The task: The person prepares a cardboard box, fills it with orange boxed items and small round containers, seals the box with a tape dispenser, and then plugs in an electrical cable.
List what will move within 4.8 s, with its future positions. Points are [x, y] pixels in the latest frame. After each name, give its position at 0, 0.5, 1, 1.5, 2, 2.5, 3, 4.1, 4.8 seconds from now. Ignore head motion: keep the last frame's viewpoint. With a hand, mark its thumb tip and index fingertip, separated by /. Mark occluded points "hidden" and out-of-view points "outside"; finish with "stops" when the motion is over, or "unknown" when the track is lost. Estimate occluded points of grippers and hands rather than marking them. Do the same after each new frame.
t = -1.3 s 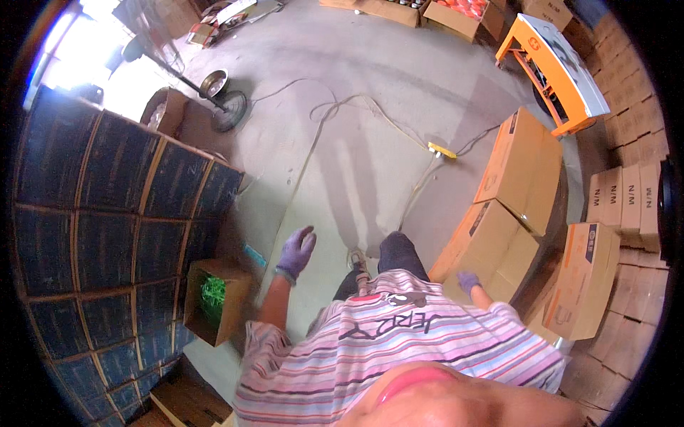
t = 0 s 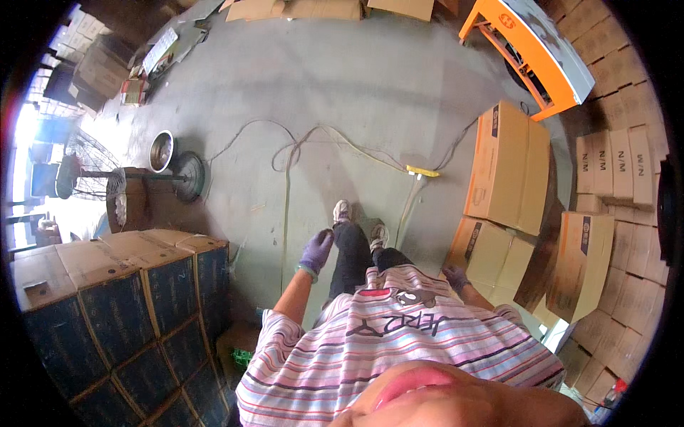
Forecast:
left hand: [332, 235]/[331, 232] [318, 239]/[317, 236] [233, 66]/[230, 54] [244, 88]/[240, 76] [249, 83]/[244, 69] [147, 158]/[147, 151] [62, 301]/[55, 298] [327, 217]/[329, 217] [387, 174]/[390, 172]
right hand: [442, 269]/[443, 269] [424, 259]/[436, 242] [511, 98]/[538, 54] [505, 111]/[525, 73] [486, 96]/[502, 61] [504, 72]/[514, 38] unknown

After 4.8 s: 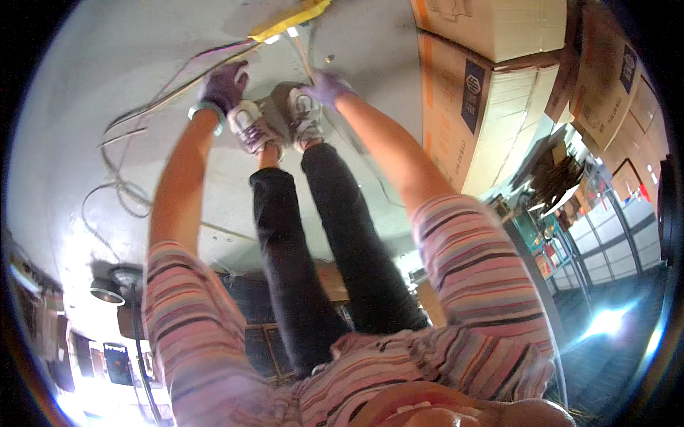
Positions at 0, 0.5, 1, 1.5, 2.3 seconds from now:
yellow power strip: [290, 19] [278, 16] [262, 15] [253, 18] [163, 34]
white plug with cable: [292, 32] [291, 22] [283, 12] [273, 3] [165, 51]
left hand: [243, 75]/[245, 61] [265, 30]/[273, 13] [283, 15]/outside [256, 6]/[261, 19] [156, 64]/[152, 48]
right hand: [300, 92]/[311, 73] [291, 38]/[300, 35] [287, 32]/[299, 29] [284, 24]/[299, 19] [202, 91]/[205, 73]

